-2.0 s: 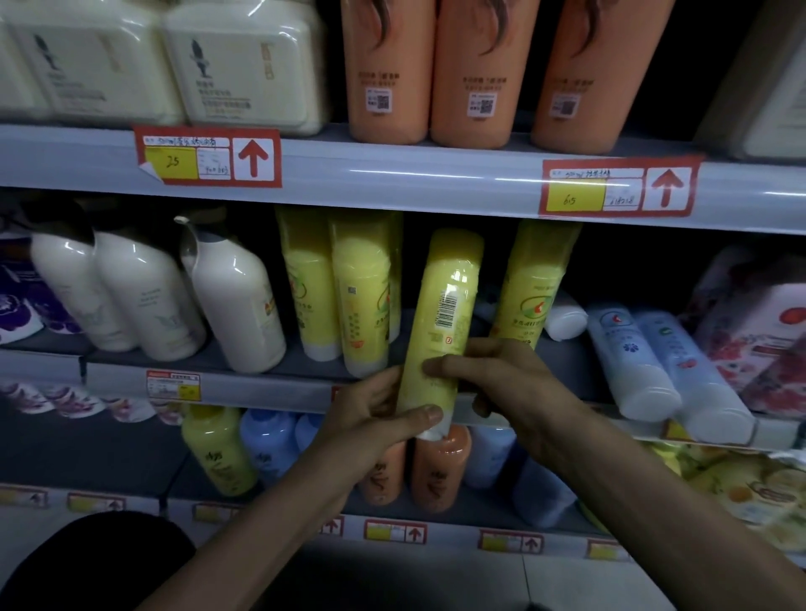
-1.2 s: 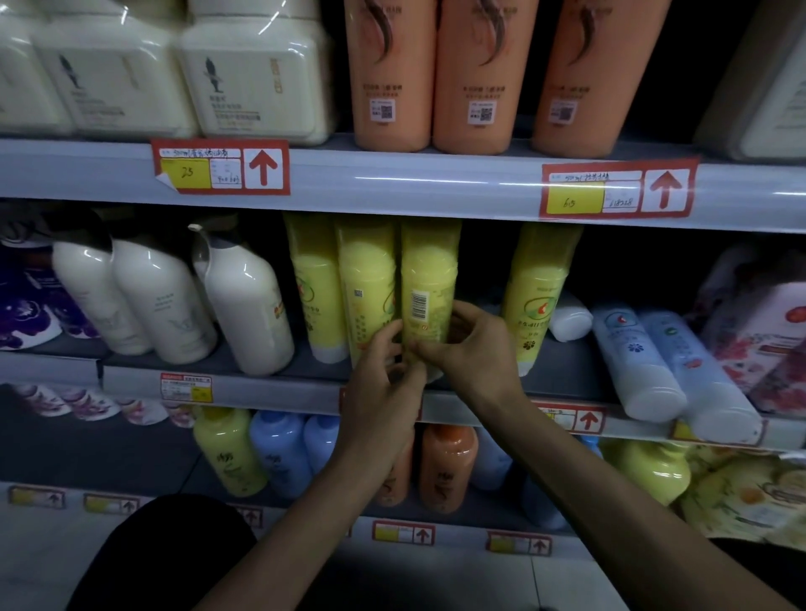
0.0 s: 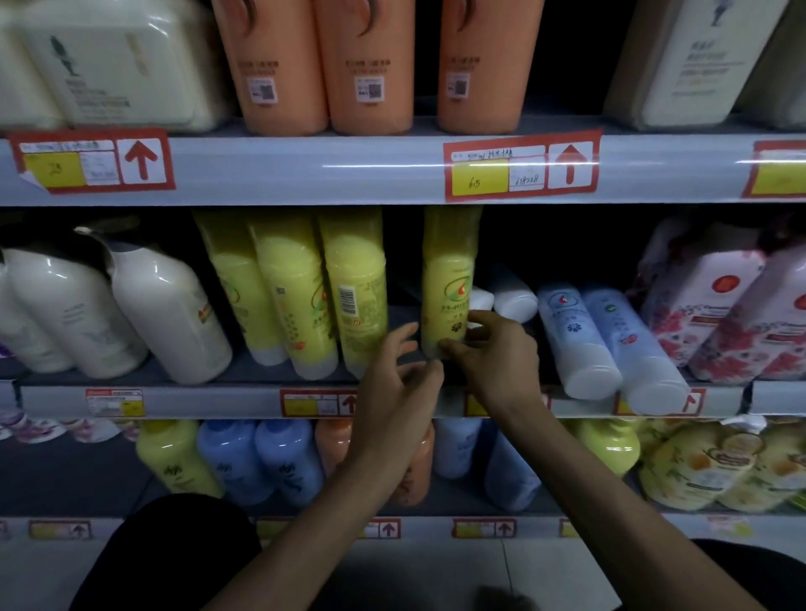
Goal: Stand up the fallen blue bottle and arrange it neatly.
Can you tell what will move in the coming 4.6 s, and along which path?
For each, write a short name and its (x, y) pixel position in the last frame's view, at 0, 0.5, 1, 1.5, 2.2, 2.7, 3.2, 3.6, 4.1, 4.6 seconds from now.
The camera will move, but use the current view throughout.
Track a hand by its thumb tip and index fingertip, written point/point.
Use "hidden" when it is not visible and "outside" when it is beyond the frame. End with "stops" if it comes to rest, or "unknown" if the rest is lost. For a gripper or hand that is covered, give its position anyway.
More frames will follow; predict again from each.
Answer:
yellow bottle: (448, 285) (404, 278) stops
light blue bottle: (479, 299) (479, 299) (479, 299) (445, 295) (470, 328) (500, 355) (511, 358) (546, 375) (536, 316) (501, 284)
left hand: (434, 359)/(421, 318) (417, 363)/(406, 315) (426, 360)/(420, 318) (428, 362)/(436, 331) (458, 356)/(459, 346) (493, 349)/(490, 379) (515, 374)/(496, 376) (511, 427)/(517, 382) (478, 381)/(477, 319) (479, 344)/(465, 297)
right hand: (443, 339)/(455, 316) (416, 337)/(422, 320) (453, 323)/(456, 301) (470, 324)/(481, 302) (472, 366)/(512, 349) (487, 392)/(537, 396) (484, 411)/(527, 425) (515, 382)/(523, 407) (495, 367)/(508, 344) (472, 333)/(488, 311)

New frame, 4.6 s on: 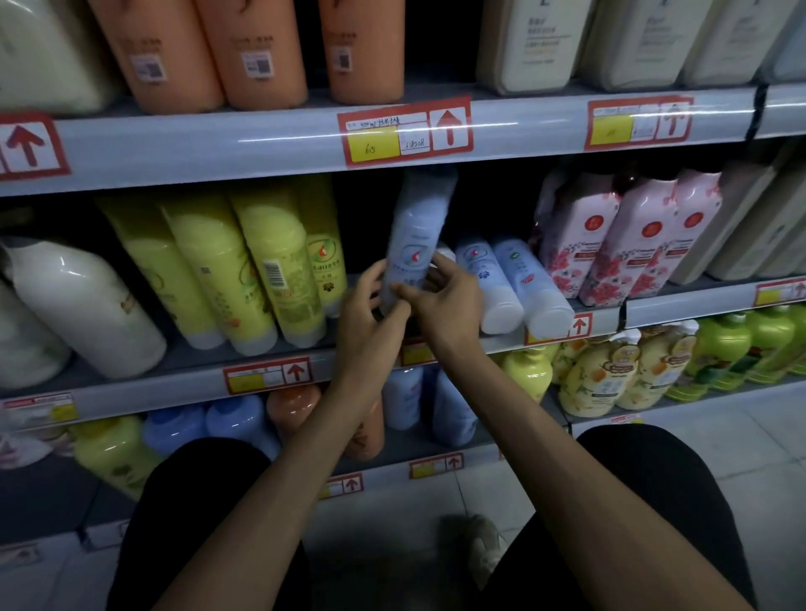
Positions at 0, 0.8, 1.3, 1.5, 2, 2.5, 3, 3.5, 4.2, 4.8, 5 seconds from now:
light blue bottle: (414, 242) (395, 242) (395, 242) (395, 242) (395, 242) (395, 242) (395, 242) (395, 242) (392, 245) (391, 238) (384, 237)
light blue bottle: (432, 253) (432, 253) (436, 255) (434, 255) (437, 275) (449, 287) (448, 306) (451, 325) (488, 248) (449, 247) (432, 245)
left hand: (403, 298)/(387, 259) (392, 298)/(370, 266) (394, 298)/(367, 262) (393, 298)/(364, 263) (398, 296)/(391, 298) (441, 307)/(457, 338) (461, 320)/(468, 337) (455, 383)/(441, 367) (399, 306)/(377, 282) (401, 289)/(377, 293) (394, 286)/(372, 284)
right hand: (397, 290)/(410, 269) (427, 283)/(440, 271) (441, 281)/(455, 261) (444, 277)/(451, 260) (431, 289)/(462, 291) (441, 303)/(493, 312) (481, 312)/(488, 348) (440, 351)/(451, 356) (445, 296)/(466, 273) (422, 292)/(441, 276) (411, 288)/(430, 276)

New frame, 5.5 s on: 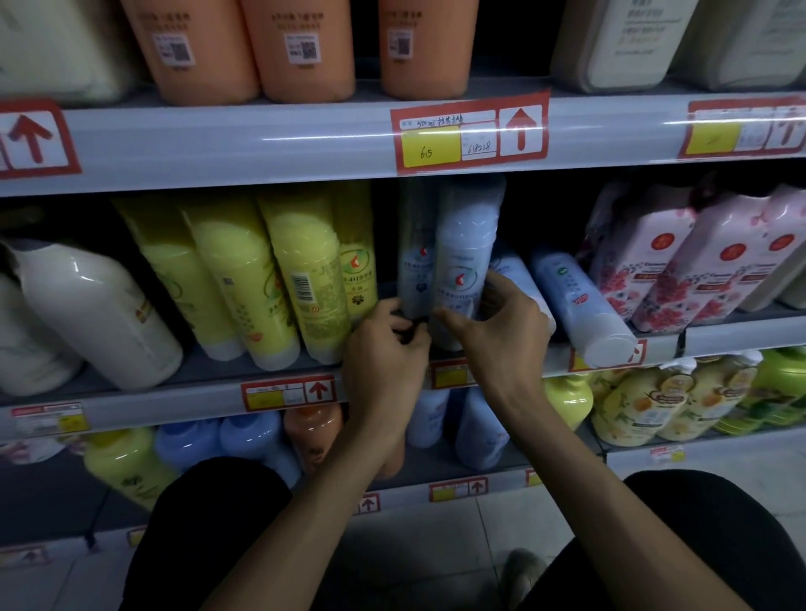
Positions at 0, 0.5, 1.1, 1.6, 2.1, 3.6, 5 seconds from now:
light blue bottle: (463, 261) (439, 265) stops
light blue bottle: (520, 285) (520, 285) (518, 286) (527, 299) (520, 323) (527, 245) (485, 243)
left hand: (424, 321)/(412, 303) (432, 336)/(412, 310) (476, 345)/(483, 338) (494, 335)/(507, 351) (536, 340)/(530, 359) (482, 334)/(473, 290) (509, 354)/(523, 331)
right hand: (440, 307)/(463, 281) (433, 330)/(458, 286) (511, 315)/(541, 295) (515, 322)/(548, 339) (530, 352)/(549, 361) (482, 307)/(504, 283) (561, 347)/(618, 332)

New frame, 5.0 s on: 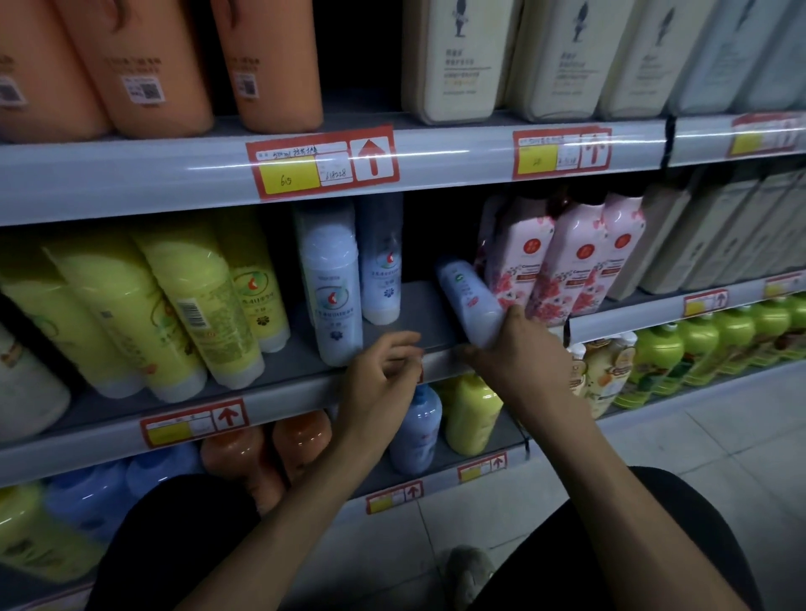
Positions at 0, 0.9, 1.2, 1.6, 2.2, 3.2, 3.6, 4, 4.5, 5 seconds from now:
light blue bottle: (472, 302) (486, 348) (487, 344) (530, 346) (517, 327) (436, 265) stops
left hand: (411, 358)/(420, 335) (495, 356)/(493, 353) (511, 379)/(465, 330) (510, 393)/(488, 335) (466, 363)/(460, 334) (426, 333)/(416, 298) (426, 329)/(414, 296) (405, 346)/(401, 307) (347, 396)/(337, 335) (251, 430)/(240, 364)
right hand: (459, 347)/(507, 328) (511, 388)/(477, 407) (534, 392)/(506, 382) (513, 357)/(509, 372) (512, 344)/(512, 334) (426, 276)/(434, 278) (426, 287)/(453, 263) (437, 334)/(464, 285) (395, 386)/(414, 314) (279, 400)/(289, 335)

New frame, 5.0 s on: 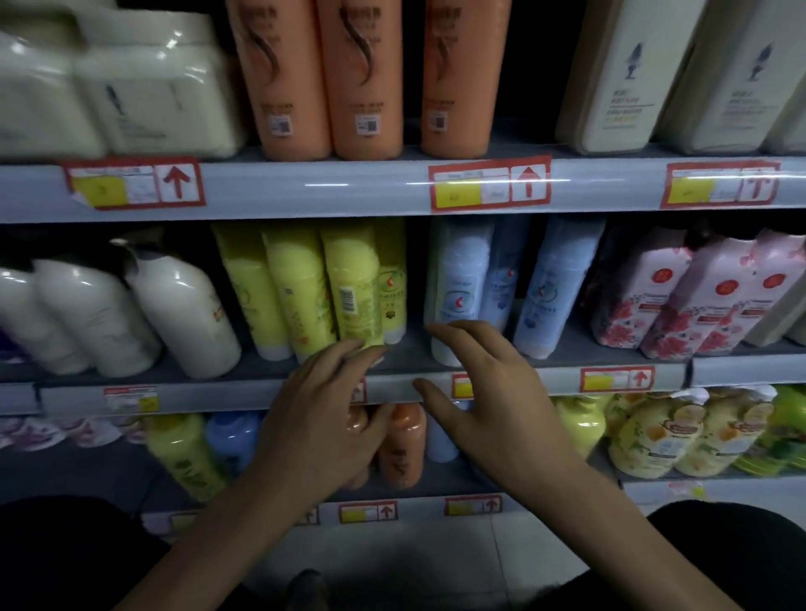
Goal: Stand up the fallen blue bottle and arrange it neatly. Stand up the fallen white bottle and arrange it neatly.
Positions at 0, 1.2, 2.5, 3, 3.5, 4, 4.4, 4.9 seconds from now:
white pump bottle: (183, 309) (183, 309) (178, 300) (172, 308) (323, 339) (411, 324) (411, 300) (415, 293)
left hand: (391, 402)/(382, 346) (85, 389)/(77, 362) (78, 342)/(65, 325) (86, 342)/(68, 326) (117, 345)/(84, 323) (234, 341)/(218, 307) (354, 367)/(352, 321) (400, 362)/(388, 313)
right hand: (423, 379)/(429, 327) (137, 410)/(131, 366) (141, 332)/(208, 308) (133, 352)/(195, 297) (282, 395)/(336, 330) (370, 364)/(425, 313) (380, 331)/(426, 298) (386, 317)/(437, 298)

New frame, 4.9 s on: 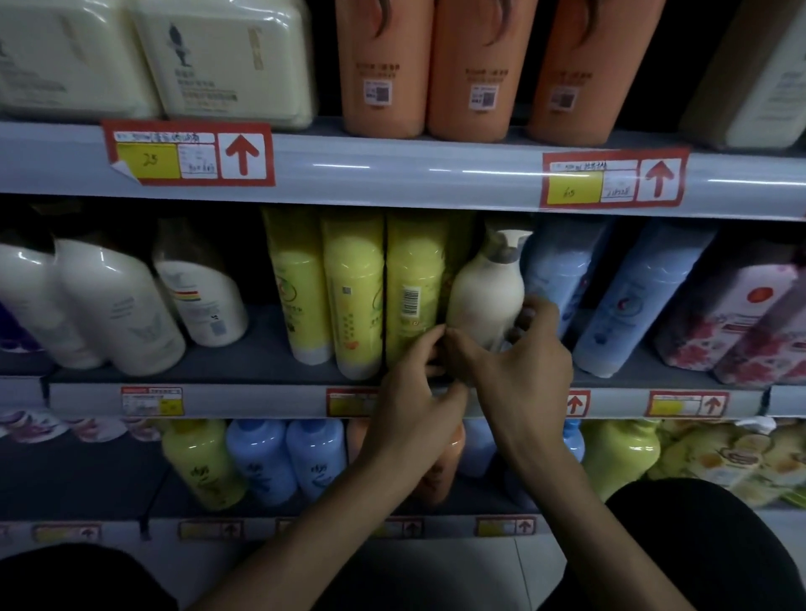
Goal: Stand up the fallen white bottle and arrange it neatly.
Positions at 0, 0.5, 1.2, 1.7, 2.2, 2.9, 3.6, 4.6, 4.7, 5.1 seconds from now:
white pump bottle: (485, 300) (480, 301) (402, 356) stops
white pump bottle: (118, 302) (118, 302) (118, 302) (115, 293) (130, 294) (158, 304) (237, 308) (238, 303) stops
white bottle with striped label: (199, 287) (199, 287) (199, 287) (199, 287) (199, 287) (192, 281) (183, 274) stops
left hand: (462, 377)/(448, 321) (444, 408)/(452, 346) (198, 383)/(175, 329) (139, 339)/(86, 318) (134, 346)/(96, 314) (110, 365)/(94, 319) (202, 328)/(188, 294) (102, 329)/(96, 320) (80, 327)/(64, 323) (70, 313)/outside
right hand: (452, 326)/(511, 307) (466, 352)/(519, 303) (234, 371)/(246, 324) (196, 333)/(238, 317) (156, 327)/(158, 290) (107, 354)/(148, 297) (192, 352)/(231, 289) (194, 334)/(248, 292) (197, 329)/(256, 294) (192, 315)/(273, 309)

